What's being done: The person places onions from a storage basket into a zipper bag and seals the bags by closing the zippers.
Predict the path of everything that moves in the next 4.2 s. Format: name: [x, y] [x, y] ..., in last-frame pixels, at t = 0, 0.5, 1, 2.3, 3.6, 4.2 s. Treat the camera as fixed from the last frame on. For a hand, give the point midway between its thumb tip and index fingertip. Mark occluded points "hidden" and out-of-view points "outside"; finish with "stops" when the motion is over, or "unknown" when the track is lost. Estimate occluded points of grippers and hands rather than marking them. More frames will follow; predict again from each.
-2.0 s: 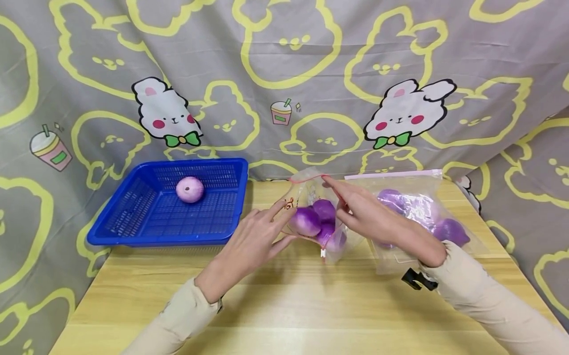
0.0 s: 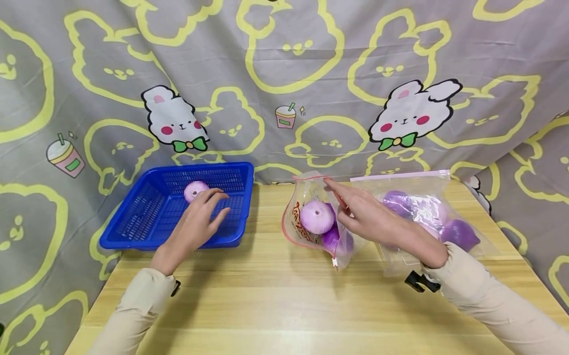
purple onion: [196, 193] [199, 195] [199, 194] [212, 206] [241, 195] [274, 200]
left hand: [227, 205] [206, 195] [196, 195] [212, 203] [243, 190] [274, 195]

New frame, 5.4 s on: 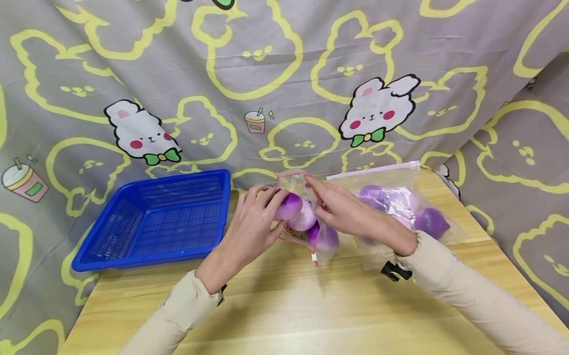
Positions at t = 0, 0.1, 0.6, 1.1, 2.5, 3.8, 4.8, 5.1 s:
clear Toy Story bag with red zipper: [309, 219] [310, 219] [311, 219] [308, 232] [291, 208] [283, 220] [279, 232] [279, 232]
purple onion: [287, 206] [293, 210] [309, 233] [315, 244] [312, 209] [313, 247] [308, 247] [307, 246]
pale purple onion: [302, 215] [302, 215] [302, 215] [302, 225] [289, 214] hidden hidden hidden
left hand: [289, 208] [293, 213] [289, 212] [278, 211] [242, 202] [227, 188] [299, 181] [300, 181]
right hand: [311, 190] [312, 189] [314, 191] [311, 209] [345, 207] [338, 176] [298, 185] [300, 185]

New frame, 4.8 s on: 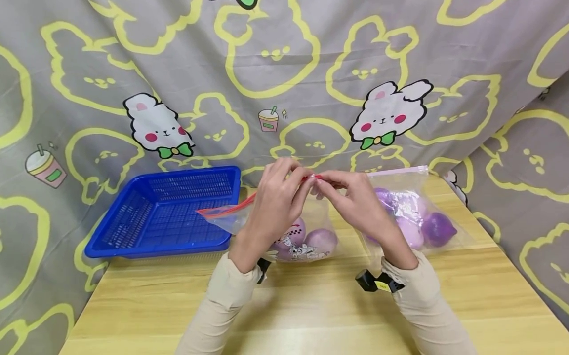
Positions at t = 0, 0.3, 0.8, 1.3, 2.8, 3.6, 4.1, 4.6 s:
clear Toy Story bag with red zipper: [293, 227] [293, 227] [293, 229] [294, 233] [298, 235] [295, 238] [300, 237] hidden
left hand: [315, 179] [315, 179] [314, 182] [310, 186] [297, 208] [271, 215] [258, 215] unknown
right hand: [313, 183] [315, 183] [314, 184] [314, 188] [336, 207] [346, 209] [357, 210] unknown

